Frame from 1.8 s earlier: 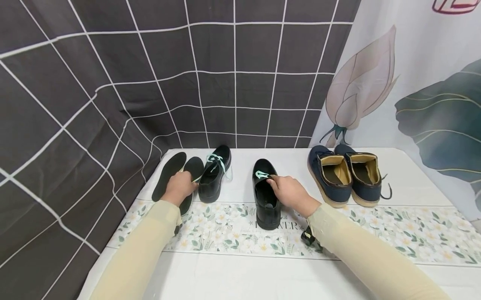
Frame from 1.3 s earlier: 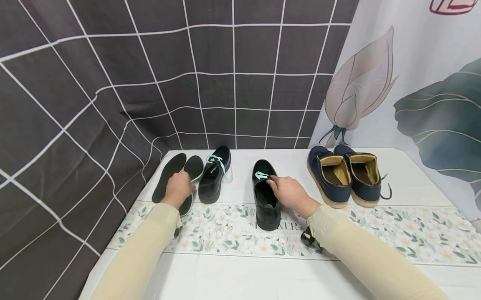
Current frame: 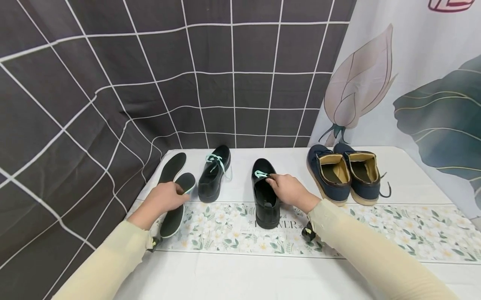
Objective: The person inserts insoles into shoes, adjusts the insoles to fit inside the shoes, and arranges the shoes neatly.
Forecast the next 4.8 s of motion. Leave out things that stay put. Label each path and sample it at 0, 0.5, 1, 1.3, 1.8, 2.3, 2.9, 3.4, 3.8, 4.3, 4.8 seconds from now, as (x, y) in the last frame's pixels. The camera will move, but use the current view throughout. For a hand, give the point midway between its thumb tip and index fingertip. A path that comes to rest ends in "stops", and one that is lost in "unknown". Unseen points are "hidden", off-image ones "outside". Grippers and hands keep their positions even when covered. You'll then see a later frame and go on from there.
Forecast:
black insole with green edge: (177, 206) (183, 208) (195, 205) (214, 208) (243, 214) (251, 219) (259, 211) (262, 213) (263, 208) (260, 212) (260, 213)
left hand: (187, 196) (191, 197) (205, 195) (226, 200) (254, 211) (261, 215) (266, 207) (272, 200) (272, 195) (272, 203) (272, 200)

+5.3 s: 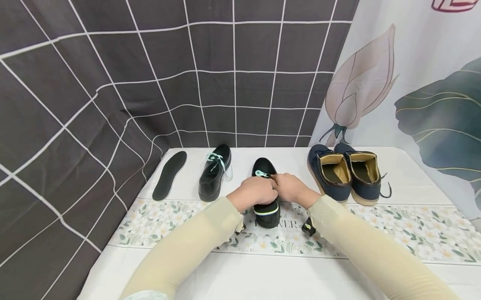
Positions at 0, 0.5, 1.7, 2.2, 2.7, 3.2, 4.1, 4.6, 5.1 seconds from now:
left hand: (277, 191) (277, 198) (273, 193) (275, 196) (275, 200) (278, 191) (272, 206) stops

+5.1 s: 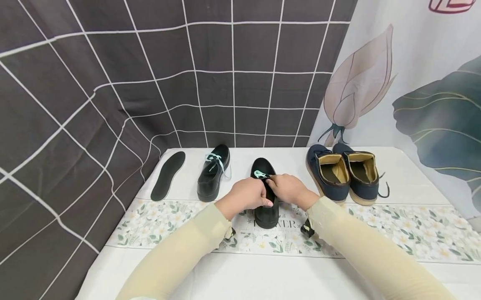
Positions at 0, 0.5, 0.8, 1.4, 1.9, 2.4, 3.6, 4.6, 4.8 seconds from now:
black shoe with mint laces: (265, 193) (265, 192) (265, 191) (264, 191) (264, 191) (265, 192) (265, 191) (248, 178) (244, 175)
left hand: (270, 207) (269, 211) (273, 215) (269, 220) (272, 219) (269, 207) (246, 199) (242, 180) (239, 176)
right hand: (271, 179) (271, 179) (271, 179) (271, 178) (271, 178) (271, 179) (271, 215) (253, 201) (248, 198)

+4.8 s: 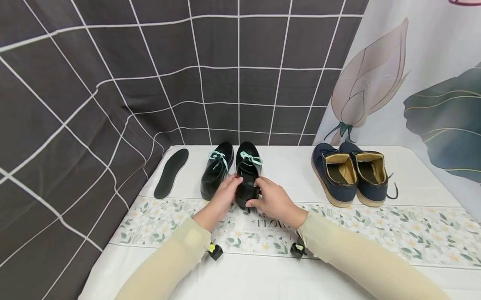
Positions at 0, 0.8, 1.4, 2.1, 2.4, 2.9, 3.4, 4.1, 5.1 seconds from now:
black shoe with mint laces: (216, 171) (216, 171) (216, 171) (214, 171) (215, 171) (215, 170) (212, 167) (206, 157) (254, 160)
left hand: (243, 176) (237, 181) (221, 192) (187, 170) (190, 173) (195, 177) (197, 176) (193, 165) (244, 172)
right hand: (253, 198) (246, 191) (241, 180) (214, 181) (209, 189) (208, 191) (208, 193) (208, 189) (256, 197)

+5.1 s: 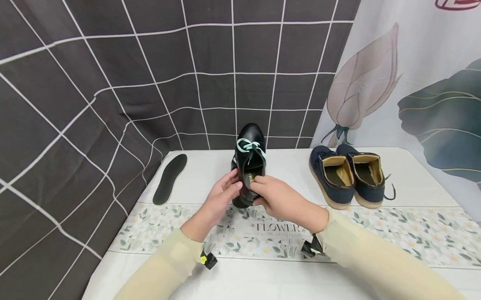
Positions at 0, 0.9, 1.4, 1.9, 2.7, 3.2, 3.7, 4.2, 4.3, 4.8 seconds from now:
black shoe with mint laces: (251, 163) (275, 184) (275, 189) stops
left hand: (241, 176) (270, 196) stops
right hand: (254, 200) (281, 221) (279, 219) (280, 204) (280, 182) (278, 176) (283, 178) stops

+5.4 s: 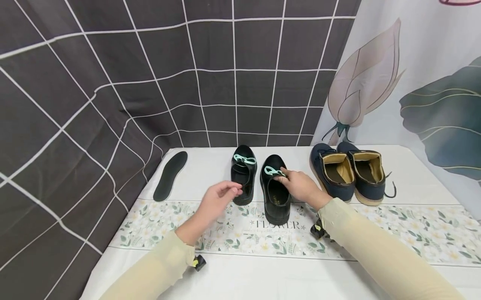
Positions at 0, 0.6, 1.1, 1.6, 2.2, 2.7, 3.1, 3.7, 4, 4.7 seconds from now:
black insole with green edge: (170, 176) (170, 176) (170, 175) (170, 175) (175, 185) (177, 184) (180, 187) (178, 189) (182, 196) (187, 207)
left hand: (242, 188) (194, 161) (174, 170) (176, 180) (178, 181) (180, 182) (183, 183) (179, 189) (184, 192) (193, 197)

